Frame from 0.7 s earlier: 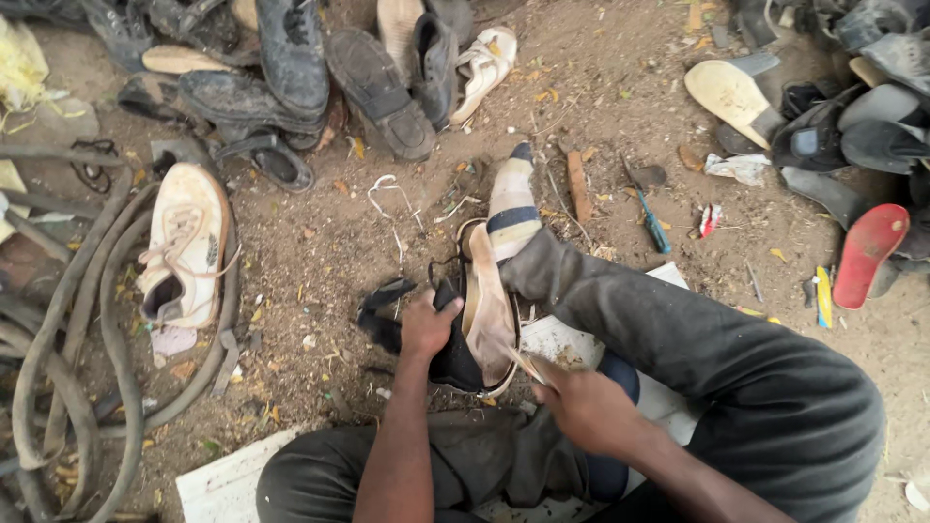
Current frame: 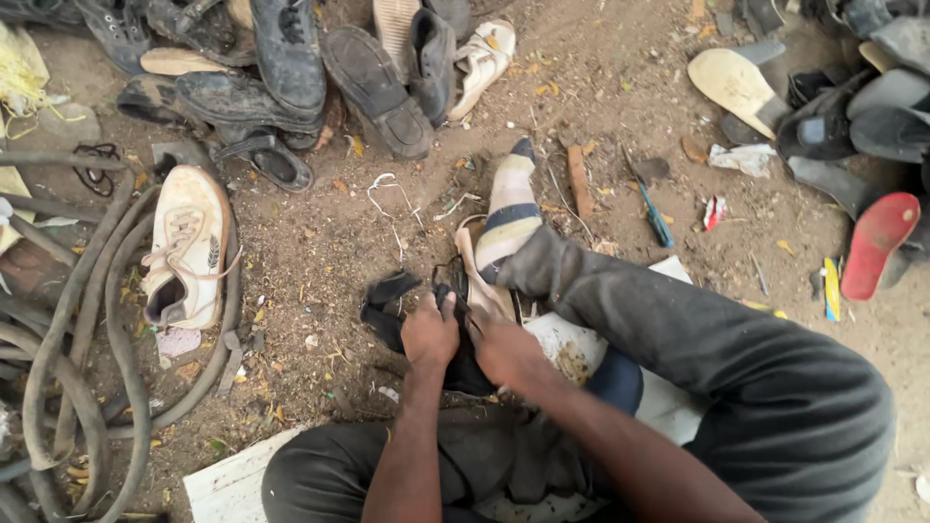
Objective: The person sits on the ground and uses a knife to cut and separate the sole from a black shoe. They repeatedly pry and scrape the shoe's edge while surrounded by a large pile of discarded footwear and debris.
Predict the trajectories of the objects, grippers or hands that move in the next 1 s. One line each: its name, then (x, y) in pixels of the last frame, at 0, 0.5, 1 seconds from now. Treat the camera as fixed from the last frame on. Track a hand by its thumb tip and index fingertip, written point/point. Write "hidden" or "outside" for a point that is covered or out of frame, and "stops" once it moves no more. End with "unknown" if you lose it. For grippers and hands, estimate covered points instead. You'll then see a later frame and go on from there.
black shoe with tan inner sole: (443, 331) (439, 353) (442, 374)
left hand: (450, 294)/(434, 304) (433, 332)/(415, 338) (445, 360)/(425, 374)

